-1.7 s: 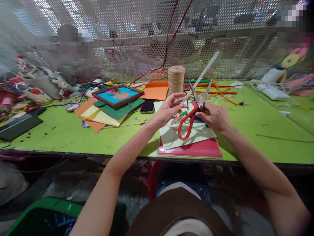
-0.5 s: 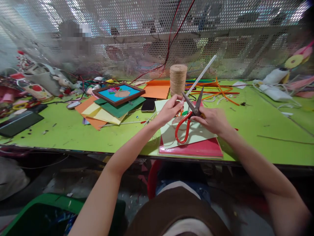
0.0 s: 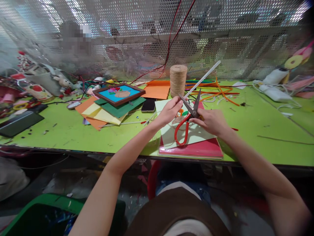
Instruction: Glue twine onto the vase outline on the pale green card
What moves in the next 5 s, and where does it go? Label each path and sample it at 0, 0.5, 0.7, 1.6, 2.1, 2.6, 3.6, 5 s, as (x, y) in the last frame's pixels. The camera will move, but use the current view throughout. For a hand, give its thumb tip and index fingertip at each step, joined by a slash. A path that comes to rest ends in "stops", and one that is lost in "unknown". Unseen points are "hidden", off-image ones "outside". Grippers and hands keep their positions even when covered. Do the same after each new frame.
long translucent glue stick: (198, 84) (196, 84) (196, 85) (197, 85) (196, 85) (195, 87) (198, 88) (199, 92)
left hand: (186, 100)/(188, 101) (185, 101)/(186, 101) (184, 101)/(186, 101) (183, 101)/(184, 103) (183, 102)/(186, 101) (184, 101)/(185, 103) (184, 97)/(178, 106) (189, 102)/(190, 105)

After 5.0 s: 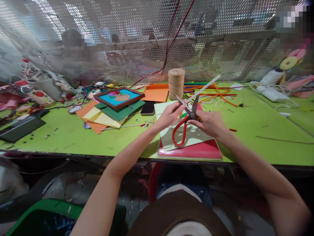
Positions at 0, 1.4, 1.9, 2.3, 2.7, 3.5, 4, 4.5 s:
scissors with red and yellow handles: (191, 116) (191, 116) (192, 115) (196, 112) (197, 111) (196, 113) (196, 112) (194, 114)
long translucent glue stick: (196, 94) (192, 98) (192, 96) (190, 94) (189, 96) (187, 93) (187, 93) (184, 95)
left hand: (187, 104)/(188, 107) (188, 104)/(181, 114) (188, 106)/(184, 105) (183, 102)/(182, 104) (178, 102)/(182, 104) (182, 100)/(184, 103) (181, 114)/(185, 100) (182, 101)/(182, 104)
right hand: (186, 121)/(193, 118) (186, 122)/(193, 118) (186, 120)/(194, 118) (190, 115)/(196, 114) (191, 115)/(197, 114) (190, 116)/(196, 115) (190, 115)/(196, 114) (188, 118)/(195, 116)

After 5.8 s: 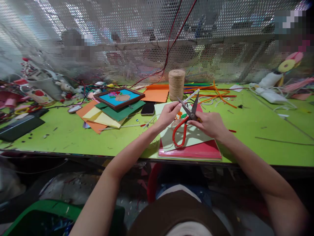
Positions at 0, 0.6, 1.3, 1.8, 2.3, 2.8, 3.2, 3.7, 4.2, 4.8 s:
left hand: (186, 103)/(184, 110) (186, 104)/(186, 107) (187, 103)/(184, 109) (187, 104)/(185, 108) (186, 103)/(183, 108) (180, 99)/(182, 101) (181, 103)/(184, 104) (184, 102)/(185, 104) (184, 102)/(183, 108) (185, 102)/(183, 108)
right hand: (187, 122)/(194, 119) (187, 121)/(194, 119) (187, 122)/(194, 119) (187, 122)/(194, 120) (187, 122)/(193, 119) (190, 116)/(197, 116) (187, 123)/(194, 119) stops

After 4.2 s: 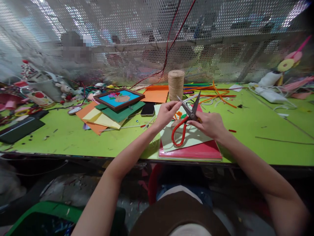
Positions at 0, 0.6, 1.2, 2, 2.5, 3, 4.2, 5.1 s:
scissors with red and yellow handles: (192, 117) (192, 116) (199, 109) (193, 116) (192, 117) (192, 117) (193, 116) (191, 119)
long translucent glue stick: (177, 105) (177, 105) (171, 108) (171, 112) stops
left hand: (184, 103)/(182, 108) (184, 102)/(182, 108) (181, 99)/(182, 98) (186, 105)/(184, 106) (186, 103)/(186, 107) (185, 104)/(185, 104) (183, 101)/(177, 110) (182, 106)/(185, 104)
right hand: (187, 123)/(194, 119) (186, 122)/(194, 119) (194, 112)/(200, 114) (188, 122)/(195, 119) (187, 123)/(195, 119) (187, 122)/(195, 120) (187, 120)/(194, 118) (186, 124)/(193, 121)

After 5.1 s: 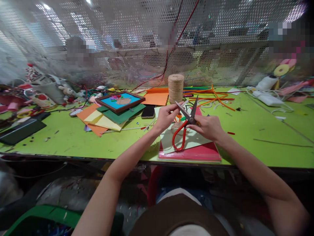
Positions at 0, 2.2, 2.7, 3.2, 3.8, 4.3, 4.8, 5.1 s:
scissors with red and yellow handles: (190, 121) hidden (235, 111) stops
long translucent glue stick: (171, 114) (165, 115) (167, 111) (156, 100) (170, 103) (249, 127) (262, 138) (238, 140)
blue hot glue gun: (198, 124) (198, 124) (198, 124) (198, 124) (198, 124) (198, 124) (204, 123) (204, 121)
left hand: (182, 108)/(184, 106) (175, 93)/(170, 111) (171, 96)/(174, 95) (154, 85)/(156, 84) (167, 91)/(165, 91) (191, 96)/(190, 102) (198, 121)/(199, 119) (198, 125)/(195, 123)

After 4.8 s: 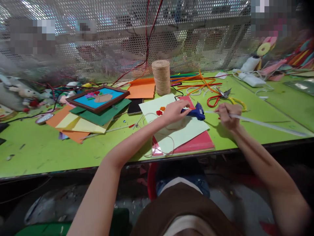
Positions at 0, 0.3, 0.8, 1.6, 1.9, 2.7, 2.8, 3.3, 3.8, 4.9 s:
long translucent glue stick: (253, 121) (230, 125) (237, 133) (233, 134) (231, 130) (228, 125) (228, 124) (223, 129) (223, 131) (243, 117)
blue hot glue gun: (196, 113) (196, 111) (193, 106) (193, 105) (193, 105) (192, 105) (193, 105) (194, 102) (193, 103) (197, 102)
left hand: (190, 111)/(190, 108) (190, 114)/(186, 113) (188, 110)/(184, 112) (187, 110)/(185, 109) (187, 109)/(185, 110) (187, 110)/(185, 109) (187, 110)/(186, 109) (188, 109)/(186, 108) (188, 109)/(184, 109) (189, 109)/(183, 106)
right hand: (219, 104)/(213, 114) (207, 109)/(208, 108) (208, 112)/(212, 114) (205, 113)/(209, 117) (205, 111)/(209, 115) unknown

